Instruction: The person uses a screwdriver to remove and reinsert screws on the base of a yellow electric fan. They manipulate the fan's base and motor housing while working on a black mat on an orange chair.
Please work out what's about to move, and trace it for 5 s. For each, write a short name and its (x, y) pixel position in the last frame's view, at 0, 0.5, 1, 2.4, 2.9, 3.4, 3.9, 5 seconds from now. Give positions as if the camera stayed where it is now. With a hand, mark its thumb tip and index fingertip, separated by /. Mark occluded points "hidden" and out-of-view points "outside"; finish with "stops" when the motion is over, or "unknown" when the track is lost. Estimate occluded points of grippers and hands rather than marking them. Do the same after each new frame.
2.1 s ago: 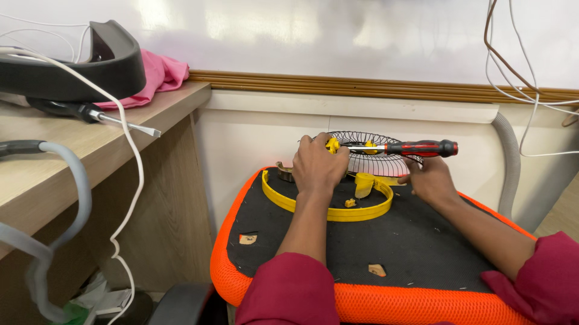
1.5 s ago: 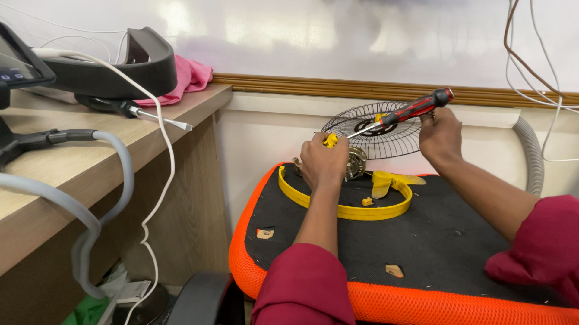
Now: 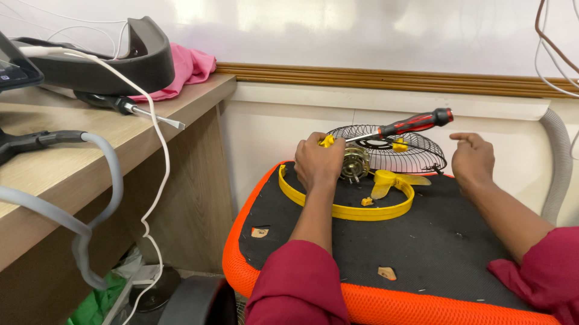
red and black screwdriver: (404, 125) (407, 143) (396, 158) (407, 149) (402, 150) (407, 152) (400, 152) (400, 153)
black wire fan grille: (387, 149) (388, 159) (380, 167) (392, 173) stops
left hand: (339, 142)/(325, 137) (347, 145)/(319, 125) (335, 133)/(316, 138) (355, 132)/(343, 136) (351, 134)/(342, 140) (353, 134)/(343, 138) (345, 138)/(338, 141) (347, 138)/(339, 141)
right hand: (464, 142)/(451, 138) (441, 129)/(437, 133) (421, 149)/(427, 166) (439, 142)/(435, 148) (432, 144)/(431, 148) (436, 138)/(433, 145) (430, 143)/(426, 149) (430, 146)/(427, 147)

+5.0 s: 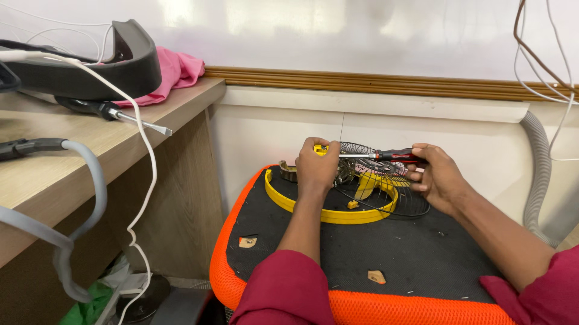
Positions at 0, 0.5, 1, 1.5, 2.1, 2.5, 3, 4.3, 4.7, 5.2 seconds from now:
red and black screwdriver: (388, 156) (393, 155) (387, 154) (390, 154) (388, 156) (395, 155) (383, 152) (388, 151) (407, 149) (410, 153)
yellow plastic fan base: (321, 150) (321, 149) (318, 148) (320, 148) (320, 149) (325, 148) (317, 152) (323, 156) (338, 152) (345, 155)
left hand: (336, 142)/(328, 145) (338, 142)/(330, 145) (333, 141)/(326, 144) (337, 142)/(329, 144) (335, 142)/(328, 143) (341, 141)/(331, 141) (318, 132)/(319, 145) (322, 143)/(322, 147) (338, 139)/(336, 142) (347, 142)/(345, 148)
right hand: (417, 150)/(415, 150) (423, 143)/(419, 156) (415, 148)/(414, 151) (420, 144)/(417, 151) (415, 148)/(413, 156) (423, 148)/(419, 156) (411, 142)/(409, 147) (416, 140)/(417, 143) (440, 137)/(442, 140) (442, 139)/(440, 145)

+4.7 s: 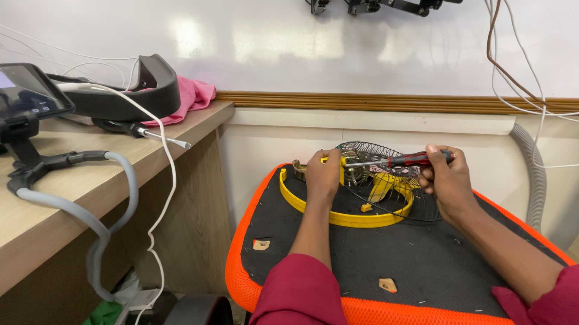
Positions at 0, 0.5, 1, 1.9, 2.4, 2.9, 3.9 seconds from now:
left hand: (336, 153)/(335, 156) (345, 156)/(344, 162) (342, 159)/(340, 163) (342, 156)/(340, 160) (342, 157)/(340, 161) stops
right hand: (430, 149)/(433, 152) (434, 151)/(433, 157) (435, 156)/(431, 163) (427, 157)/(426, 160) (421, 158)/(422, 161) (422, 158)/(421, 159) (418, 154)/(419, 155)

